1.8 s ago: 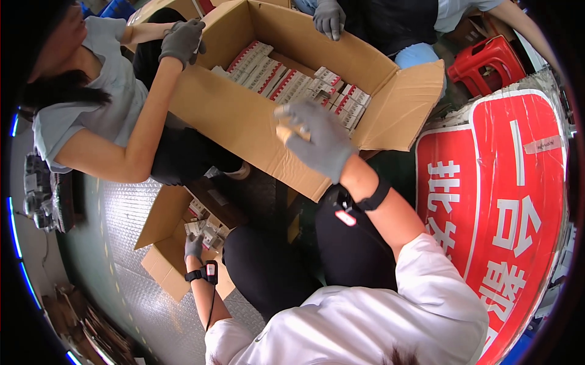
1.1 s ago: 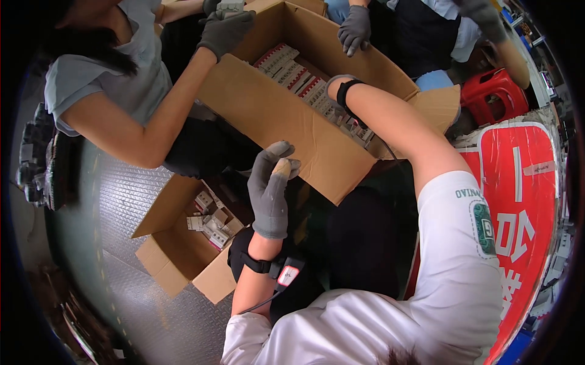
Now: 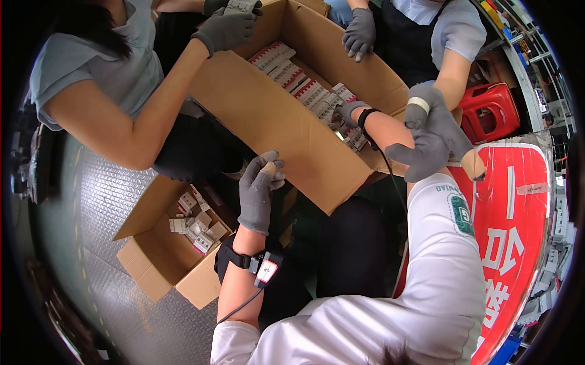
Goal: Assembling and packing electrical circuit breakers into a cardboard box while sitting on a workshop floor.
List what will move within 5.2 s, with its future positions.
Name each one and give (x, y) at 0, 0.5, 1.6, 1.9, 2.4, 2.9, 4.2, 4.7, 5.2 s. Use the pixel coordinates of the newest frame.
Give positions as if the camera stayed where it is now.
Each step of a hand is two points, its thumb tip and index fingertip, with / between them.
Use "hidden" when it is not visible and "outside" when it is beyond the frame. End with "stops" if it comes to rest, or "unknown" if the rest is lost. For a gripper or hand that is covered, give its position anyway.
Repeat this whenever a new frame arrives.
white circuit breaker: hidden hidden hidden hidden (360, 105) (276, 28) (283, 163) (288, 160) (283, 157)
left hand: (270, 165)/(275, 155) (274, 161)/(281, 154) (277, 159)/(280, 152) (277, 156)/(279, 150) (269, 150)/(275, 146) (275, 149)/(276, 142) (251, 156)/(287, 140) (258, 154)/(287, 137) (244, 153)/(283, 133)
right hand: (346, 122)/(337, 112) (358, 115)/(355, 108) (355, 133)/(350, 125) (360, 137)/(359, 131) (372, 113)/(364, 94) (303, 69)/(324, 31) (347, 147)/(347, 144) (338, 148)/(334, 146) (346, 137)/(342, 131)

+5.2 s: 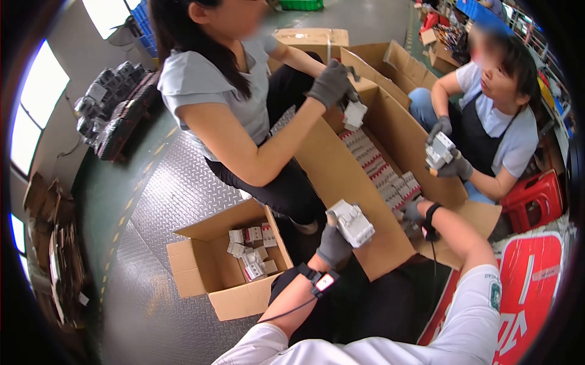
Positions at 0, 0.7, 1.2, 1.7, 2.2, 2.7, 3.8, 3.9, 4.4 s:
white circuit breaker: (351, 224) (346, 216) (340, 214) (345, 210) (340, 209) (341, 213) (355, 220) stops
small grey cover plate: hidden (374, 220) (350, 223) (349, 221) (355, 216) (351, 221) (356, 215) (356, 215) (358, 219)
left hand: (324, 212)/(356, 205) (322, 202)/(352, 195) (328, 204)/(348, 198) (333, 207)/(347, 195) (322, 208)/(344, 197) (326, 208)/(348, 201) (336, 232)/(349, 196) stops
right hand: (404, 221)/(402, 215) (381, 214)/(378, 205) (359, 212)/(363, 195) (343, 229)/(369, 196) (336, 226)/(363, 196) (338, 228)/(365, 200) (362, 244)/(369, 195) (362, 244)/(368, 196) (361, 237)/(367, 200)

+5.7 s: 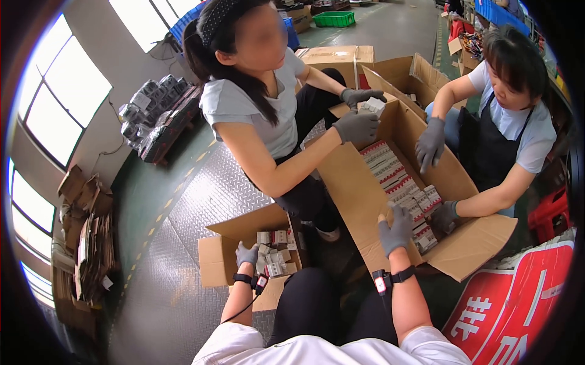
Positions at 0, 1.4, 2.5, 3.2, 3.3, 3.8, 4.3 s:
left hand: (257, 246)/(241, 241) (394, 247)/(394, 245) (304, 239)/(311, 234) (349, 211)/(360, 206) (350, 233)/(356, 228) (357, 258)/(359, 254) (354, 268)/(355, 264)
right hand: (382, 218)/(390, 204) (396, 231)/(402, 222) (389, 233)/(392, 227) (395, 232)/(399, 229) (396, 231)/(400, 229) (390, 236)/(399, 228) (390, 236)/(398, 229)

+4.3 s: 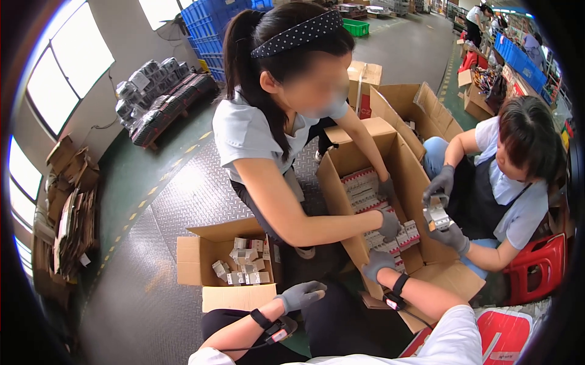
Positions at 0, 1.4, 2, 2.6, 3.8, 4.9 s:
right hand: (363, 266)/(372, 260) (363, 266)/(373, 259) (371, 272)/(373, 266) (386, 278)/(383, 268) (395, 272)/(398, 265) (400, 273)/(401, 270)

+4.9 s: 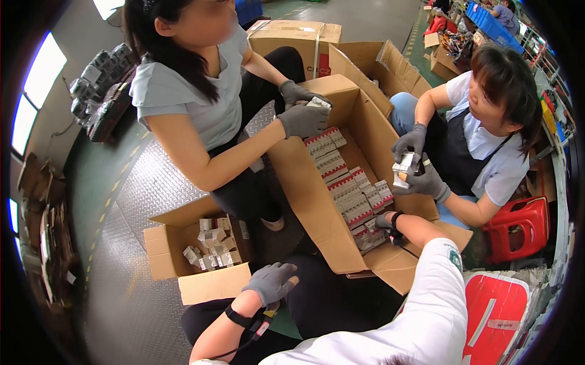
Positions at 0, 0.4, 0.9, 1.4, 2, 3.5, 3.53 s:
white circuit breaker: hidden hidden (384, 219) (312, 221) (276, 229) (304, 262) (304, 261)
small grey cover plate: hidden hidden hidden hidden (339, 217) (311, 245) (312, 244)
left hand: (295, 281)/(292, 268) (293, 277)/(289, 266) (293, 272)/(290, 260) (281, 253)/(294, 217) (280, 253)/(263, 212) (302, 277)/(298, 241) (303, 278)/(299, 242)
right hand: (375, 236)/(377, 233) (372, 246)/(378, 240) (374, 220)/(379, 207) (323, 234)/(318, 206) (332, 233)/(317, 201) (300, 236)/(315, 237) (301, 236)/(317, 237)

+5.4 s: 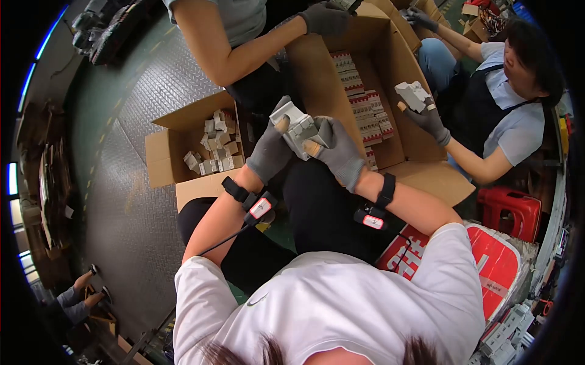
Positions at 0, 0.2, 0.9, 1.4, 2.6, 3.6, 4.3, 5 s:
white circuit breaker: (294, 128) (292, 127) (283, 122) (283, 125) (286, 119) (296, 140) (325, 146) (321, 157)
small grey cover plate: (321, 134) (317, 137) (309, 130) (309, 127) (306, 127) (299, 138) (330, 142) (322, 151)
left hand: (278, 115)/(290, 101) (275, 115)/(284, 100) (276, 120)/(276, 101) (279, 122)/(281, 104) (275, 110)/(287, 100) (272, 112)/(310, 120) (309, 162)/(306, 117) (296, 178)/(305, 124)
right hand: (303, 145)/(315, 121) (295, 151)/(314, 121) (292, 148)/(310, 112) (296, 146)/(311, 116) (292, 144)/(312, 114) (300, 154)/(301, 111) (331, 178)/(322, 126) (340, 189)/(318, 133)

